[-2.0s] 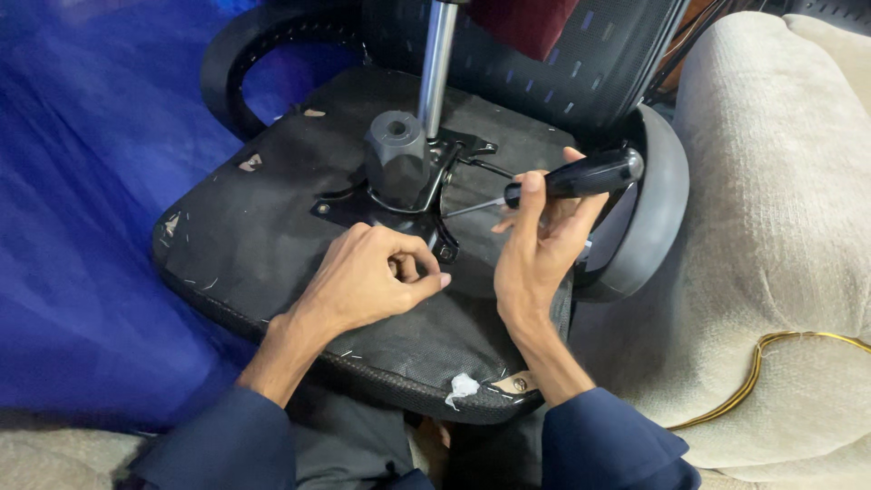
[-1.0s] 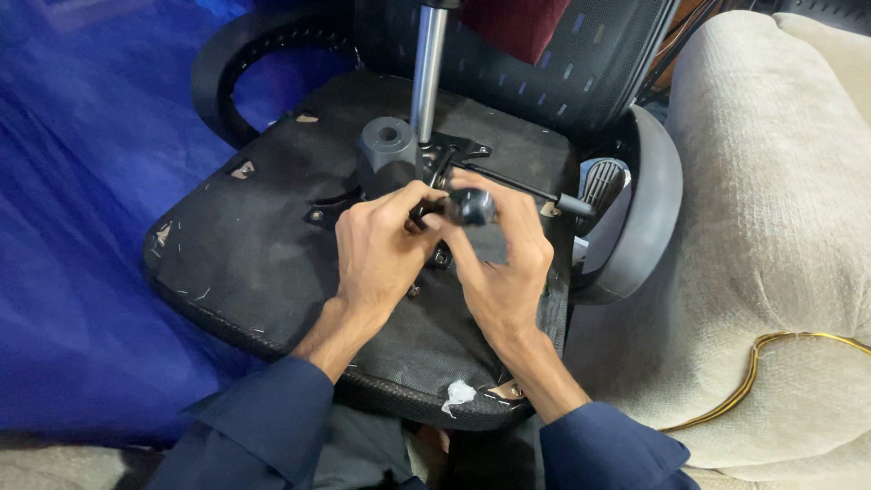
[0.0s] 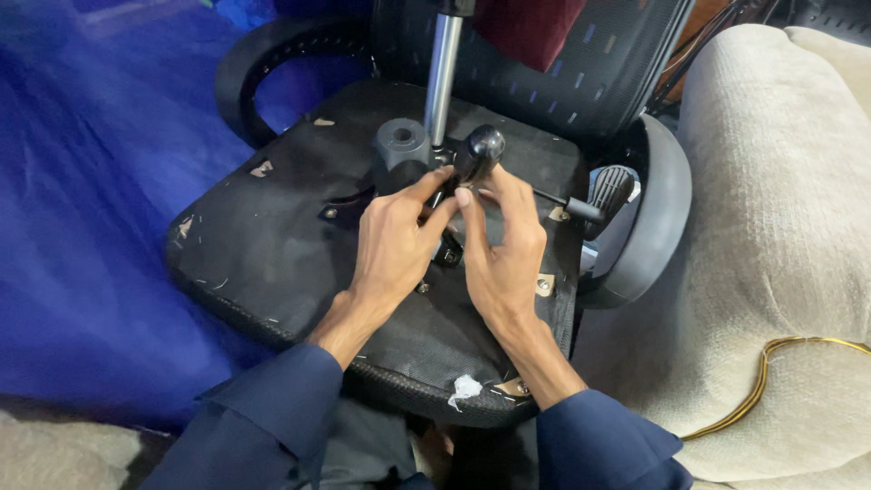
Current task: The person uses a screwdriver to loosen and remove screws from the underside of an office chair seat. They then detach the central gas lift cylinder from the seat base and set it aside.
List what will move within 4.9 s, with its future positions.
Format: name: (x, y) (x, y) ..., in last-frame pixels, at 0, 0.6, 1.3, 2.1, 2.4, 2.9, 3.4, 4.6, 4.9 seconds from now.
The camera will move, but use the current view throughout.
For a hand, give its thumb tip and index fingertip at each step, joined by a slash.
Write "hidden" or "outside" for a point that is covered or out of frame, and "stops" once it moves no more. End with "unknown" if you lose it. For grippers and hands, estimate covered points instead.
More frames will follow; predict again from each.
black-handled screwdriver: (475, 157) (460, 172) (452, 196) (463, 177) (468, 187) (463, 182) (474, 181) (467, 200) (470, 179)
left hand: (456, 198)/(453, 160) (448, 209)/(444, 175) (450, 223)/(426, 207) (451, 212)/(442, 161) (448, 219)/(438, 192) (449, 221)/(443, 187) (458, 214)/(454, 176) (452, 217)/(441, 195) (455, 212)/(453, 161)
right hand: (464, 194)/(483, 155) (449, 202)/(478, 162) (429, 220)/(455, 194) (446, 202)/(484, 153) (431, 213)/(462, 164) (445, 213)/(464, 169) (449, 207)/(487, 155) (434, 218)/(465, 174) (452, 204)/(484, 165)

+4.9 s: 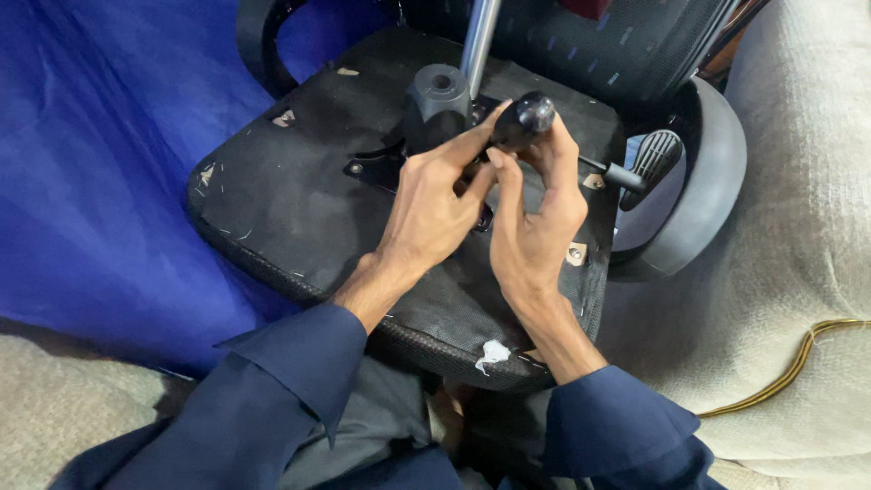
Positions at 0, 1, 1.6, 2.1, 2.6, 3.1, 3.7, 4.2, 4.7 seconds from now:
black-handled screwdriver: (519, 125) (518, 134) (539, 96) (540, 118) (536, 127) (537, 126) (528, 149) (513, 171) (517, 167)
left hand: (498, 162)/(501, 106) (498, 168)/(495, 127) (511, 146)/(501, 116) (513, 161)/(501, 127) (508, 166)/(491, 136) (509, 167)/(500, 134) (490, 172)/(501, 140) (492, 181)/(492, 147) (483, 185)/(494, 150)
right hand: (498, 151)/(536, 108) (497, 155)/(532, 105) (518, 112)/(564, 70) (506, 134)/(554, 83) (496, 146)/(533, 102) (502, 153)/(538, 99) (493, 172)/(520, 114) (478, 185)/(503, 131) (485, 187)/(514, 121)

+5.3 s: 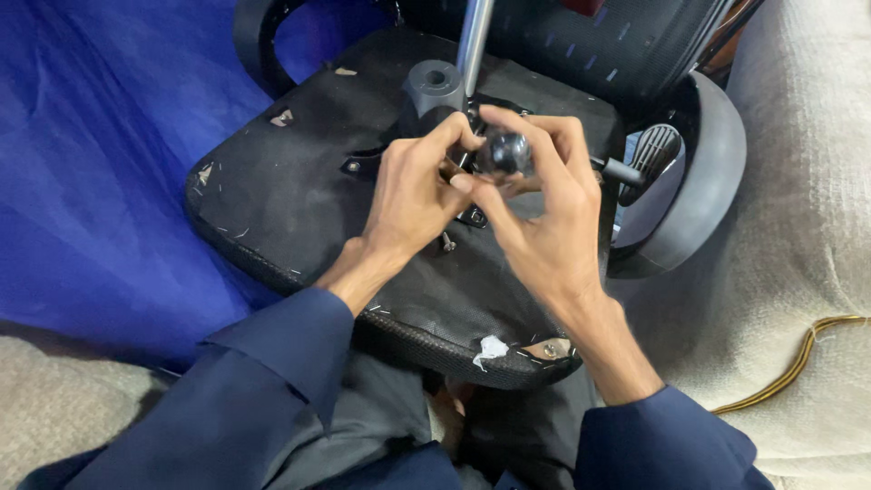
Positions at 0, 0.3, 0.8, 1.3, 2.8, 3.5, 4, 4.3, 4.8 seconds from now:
black-handled screwdriver: (501, 154) (517, 132) (501, 153) (498, 166) (525, 152) (525, 150) (521, 153) (515, 163) (527, 159)
left hand: (481, 168)/(475, 142) (492, 175)/(494, 123) (485, 180)/(476, 145) (483, 180)/(482, 142) (481, 183)/(480, 143) (498, 178)/(497, 135) (492, 176)/(489, 132) (484, 185)/(471, 150) (490, 179)/(480, 147)
right hand: (466, 181)/(491, 115) (497, 157)/(524, 104) (470, 163)/(496, 125) (466, 180)/(493, 131) (493, 175)/(526, 123) (496, 165)/(543, 108) (489, 168)/(539, 106) (483, 179)/(521, 120) (487, 178)/(534, 115)

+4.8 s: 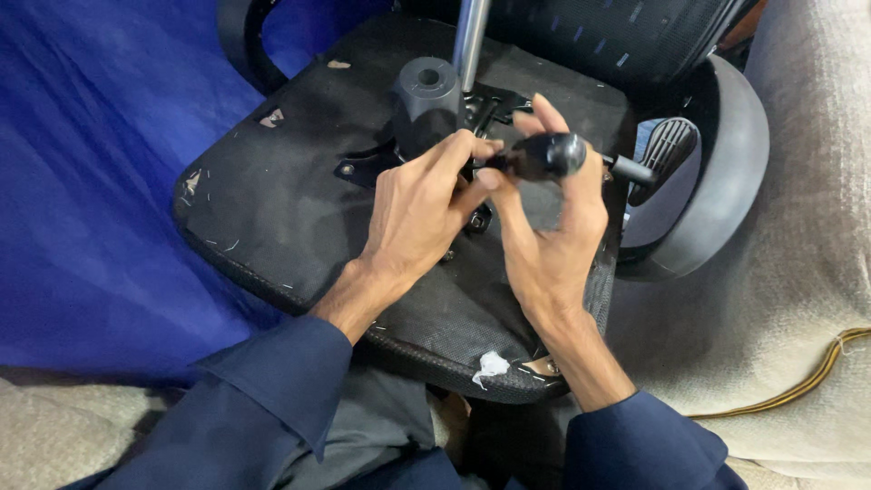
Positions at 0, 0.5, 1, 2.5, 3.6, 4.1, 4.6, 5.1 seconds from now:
black-handled screwdriver: (539, 157) (524, 156) (530, 168) (521, 154) (542, 169) (545, 173) (578, 158) (578, 160)
left hand: (499, 177)/(488, 143) (494, 179)/(476, 147) (491, 189)/(479, 153) (491, 181)/(490, 137) (500, 184)/(484, 154) (501, 185)/(490, 148) (472, 171)/(450, 143) (447, 278)/(464, 237)
right hand: (496, 178)/(546, 111) (495, 184)/(526, 124) (489, 183)/(523, 133) (480, 190)/(517, 126) (487, 178)/(528, 125) (494, 170)/(537, 122) (530, 166)/(617, 120) (535, 158)/(611, 122)

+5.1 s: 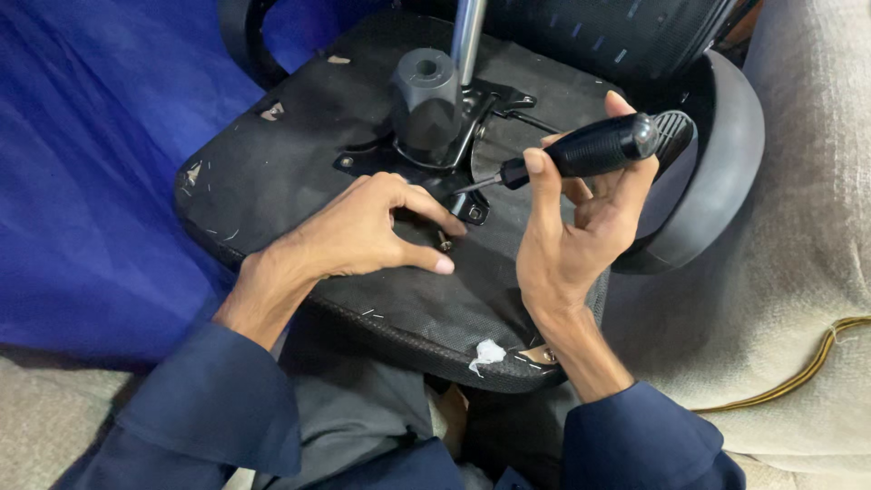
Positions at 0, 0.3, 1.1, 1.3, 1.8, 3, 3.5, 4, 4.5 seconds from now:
black-handled screwdriver: (574, 154) (564, 157) (409, 163) (400, 171) (418, 154) (400, 167) (391, 169) (388, 179) (415, 166)
small metal screw: (444, 242) (391, 196) (393, 225) stops
left hand: (446, 271)/(462, 230) (420, 211)/(426, 194) (402, 188)/(381, 140) (382, 184)/(388, 125) (415, 167)/(391, 135) (398, 171)/(395, 126) (388, 170)/(385, 124) (392, 170)/(378, 145) (400, 171)/(387, 141)
right hand: (533, 152)/(607, 116) (512, 162)/(588, 124) (381, 172)/(396, 125) (375, 182)/(387, 134) (394, 166)/(418, 118) (389, 183)/(393, 110) (382, 188)/(384, 119) (381, 197)/(387, 128) (384, 185)/(406, 120)

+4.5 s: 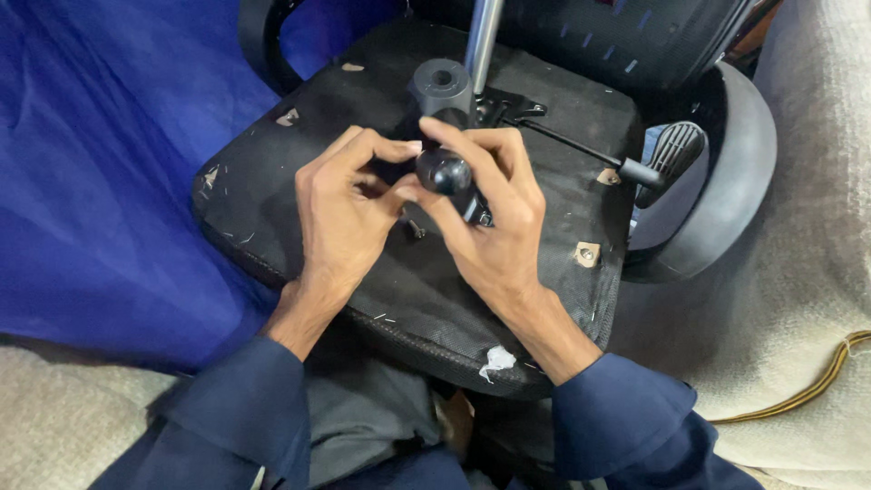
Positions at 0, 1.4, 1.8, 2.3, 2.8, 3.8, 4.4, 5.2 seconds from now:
black-handled screwdriver: (440, 171) (439, 145) (436, 154) (432, 154) (406, 144) (364, 114) (340, 103) (333, 97)
left hand: (423, 175)/(412, 147) (424, 166)/(417, 129) (430, 166)/(418, 132) (427, 169)/(415, 133) (407, 161)/(402, 126) (391, 143)/(367, 142) (367, 133)/(364, 121) (376, 123)/(361, 100)
right hand: (410, 190)/(435, 126) (426, 166)/(452, 100) (424, 169)/(433, 131) (406, 174)/(431, 109) (387, 166)/(403, 102) (355, 168)/(377, 89) (351, 144)/(362, 78) (333, 125)/(351, 77)

